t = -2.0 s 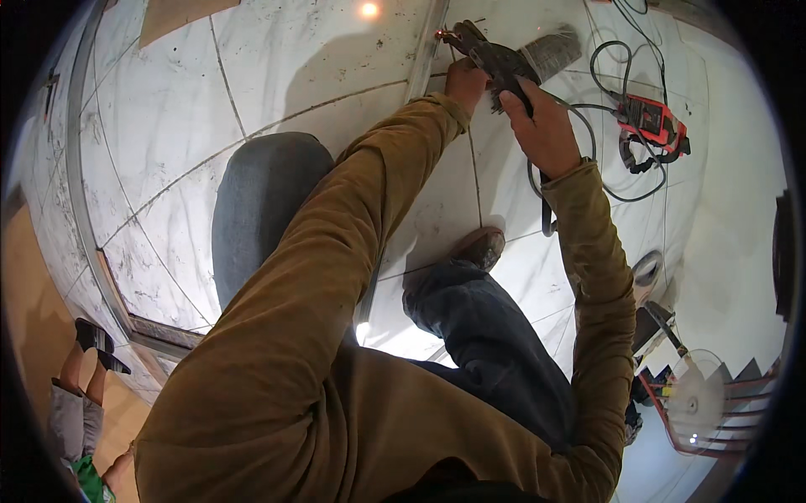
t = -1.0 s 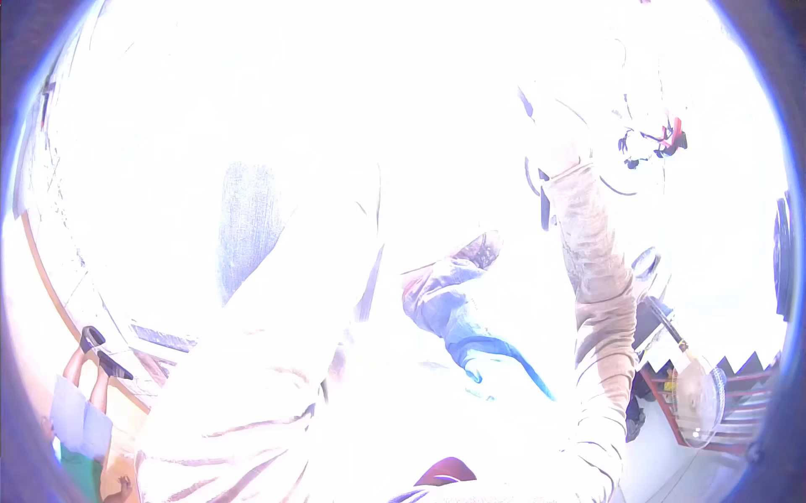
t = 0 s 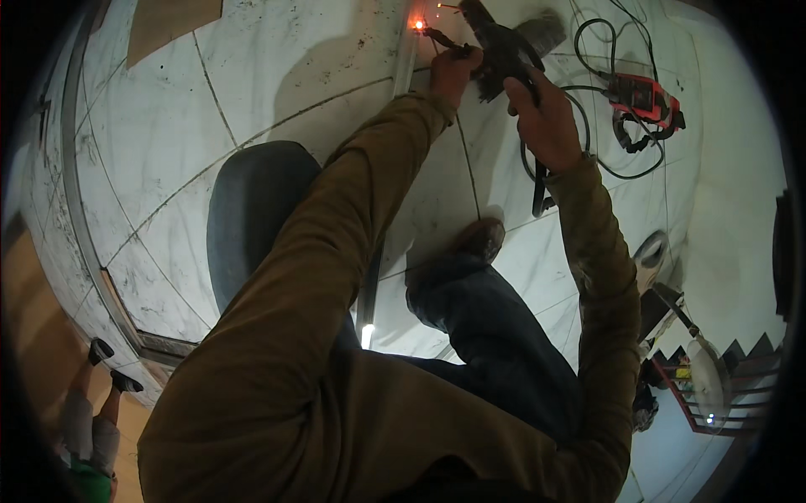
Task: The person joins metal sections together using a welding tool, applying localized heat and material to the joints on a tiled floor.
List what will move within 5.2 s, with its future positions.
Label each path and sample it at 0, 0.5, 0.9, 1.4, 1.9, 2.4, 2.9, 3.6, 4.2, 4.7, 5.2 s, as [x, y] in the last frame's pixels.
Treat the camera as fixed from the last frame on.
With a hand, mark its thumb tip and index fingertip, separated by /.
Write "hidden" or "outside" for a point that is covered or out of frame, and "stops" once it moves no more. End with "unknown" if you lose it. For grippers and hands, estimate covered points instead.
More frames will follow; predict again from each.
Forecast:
black welding electrode holder: [501, 48] [482, 52] [490, 60] [495, 40] [485, 49] [480, 50] [486, 58] [481, 50] [477, 53] [481, 60] [520, 36]
left hand: [479, 52]/[482, 53] [474, 61]/[481, 54] [473, 63]/[479, 58] [479, 50]/[484, 54] [478, 56]/[482, 55] [475, 60]/[483, 55] [475, 56]/[482, 58] [478, 59]/[484, 57] [469, 64]/[480, 59] [465, 66]/[475, 61] [480, 50]/[483, 50]
right hand: [509, 81]/[509, 76] [490, 81]/[494, 74] [493, 84]/[493, 75] [498, 74]/[503, 56] [492, 81]/[495, 84] [489, 82]/[491, 78] [491, 86]/[489, 74] [489, 82]/[490, 79] [486, 83]/[488, 77] [483, 83]/[486, 76] [523, 77]/[520, 77]

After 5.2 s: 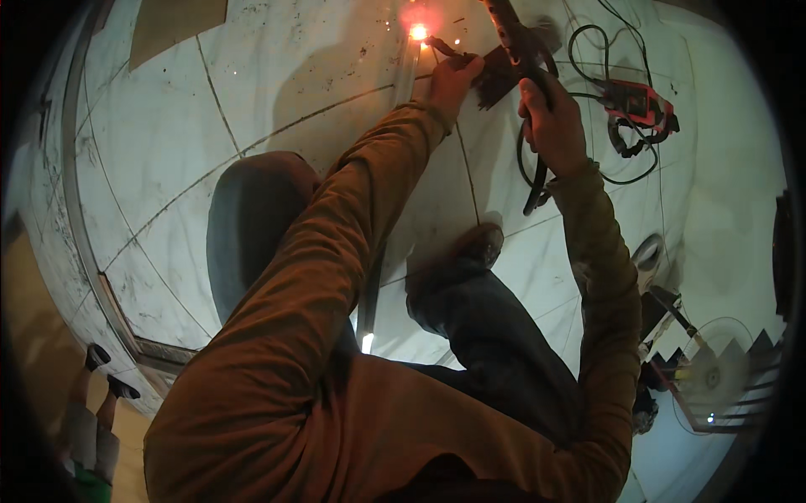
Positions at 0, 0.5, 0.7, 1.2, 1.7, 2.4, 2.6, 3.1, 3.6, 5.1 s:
black welding electrode holder: [519, 45] [557, 92] [562, 96] [593, 105] [724, 222] hidden hidden hidden hidden hidden
left hand: [479, 59]/[481, 59] [473, 59]/[473, 62] [471, 58]/[471, 62] [493, 120]/[494, 124] [419, 228]/[430, 193] unknown
right hand: [522, 85]/[519, 85] [559, 126]/[548, 133] [561, 132]/[551, 135] [568, 135]/[566, 142] [709, 283]/[696, 267] unknown

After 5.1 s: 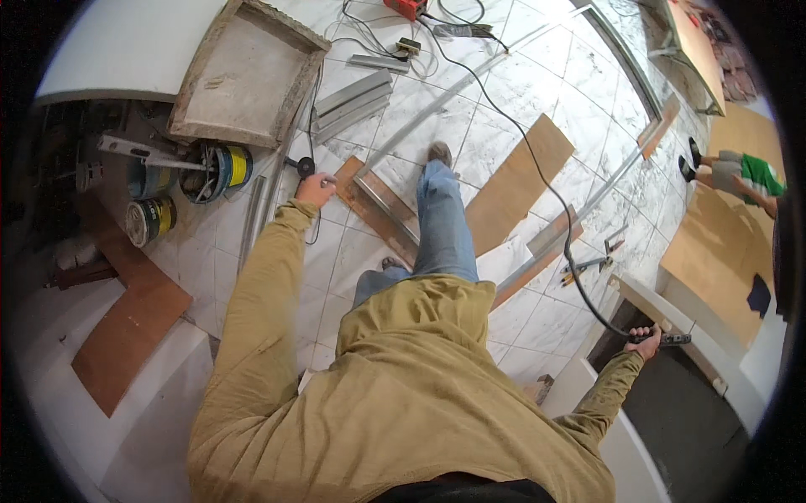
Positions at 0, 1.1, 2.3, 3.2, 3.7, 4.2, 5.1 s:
black welding electrode holder: [662, 338] hidden [608, 290] [494, 421] [509, 398] [496, 350] [498, 332]
left hand: [329, 188]/[330, 182] [417, 48]/[408, 43] [359, 133]/[361, 127] [278, 296]/[278, 288] [357, 388]/[354, 375] [407, 330]/[405, 328] [451, 366]/[452, 369]
right hand: [659, 322]/[651, 330] [629, 251]/[629, 252] [599, 298]/[595, 305] [500, 410]/[492, 411] [504, 391]/[500, 392] [485, 345]/[484, 348] [490, 325]/[488, 327]

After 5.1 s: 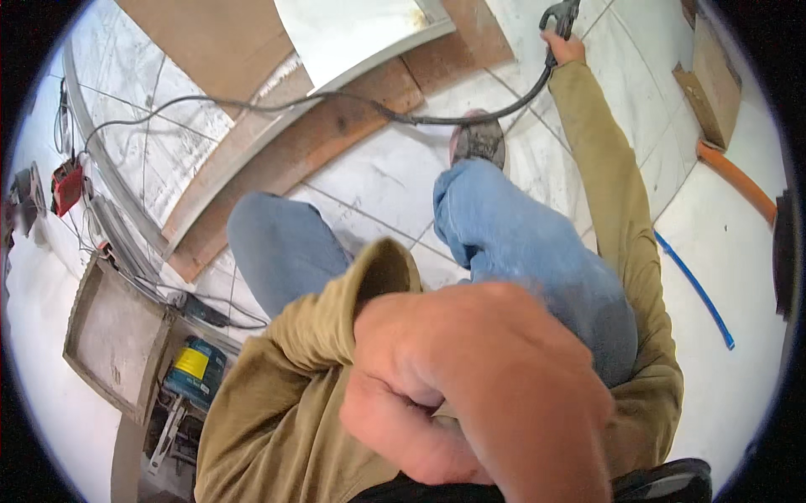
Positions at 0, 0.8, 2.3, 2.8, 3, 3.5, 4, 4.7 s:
left hand: [533, 394]/[564, 381] [68, 322]/[49, 290] [152, 498]/outside unknown
right hand: [540, 31]/[547, 38] [670, 54]/[663, 31] unknown

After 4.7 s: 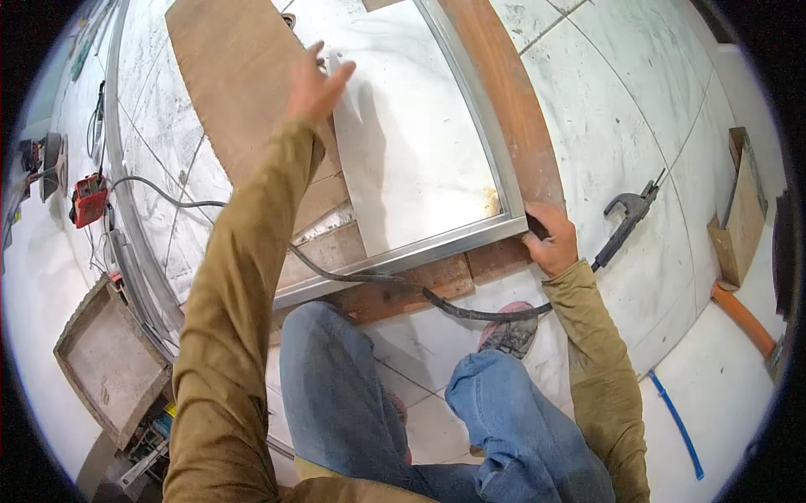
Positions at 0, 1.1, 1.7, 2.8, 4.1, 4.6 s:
black welding electrode holder: [628, 219] [628, 219] [628, 219] [628, 219] [597, 312] [559, 301]
left hand: [352, 68]/[320, 47] [355, 68]/[330, 39] [459, 226]/[503, 150] [459, 230]/[505, 144] [459, 235]/[497, 136] [459, 233]/[495, 135]
right hand: [526, 234]/[523, 204] [533, 227]/[530, 204] [513, 223]/[513, 200] [512, 218]/[515, 207] [572, 316]/[568, 317] [532, 312]/[531, 302]

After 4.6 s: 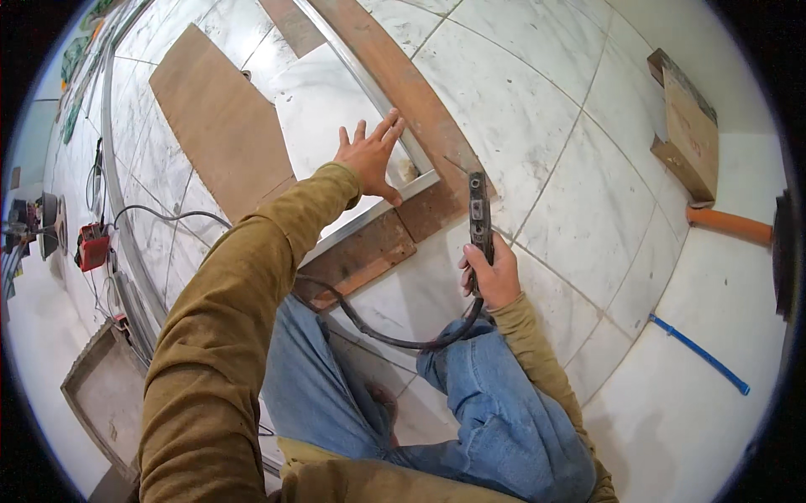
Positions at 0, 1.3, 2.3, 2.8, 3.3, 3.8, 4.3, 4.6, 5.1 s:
black welding electrode holder: [480, 223] [460, 223] [471, 225] [461, 222] [458, 223] [453, 222] [459, 220] stops
right hand: [468, 249]/[469, 244] [452, 252]/[468, 233] [463, 254]/[464, 253] [455, 256]/[459, 250] stops

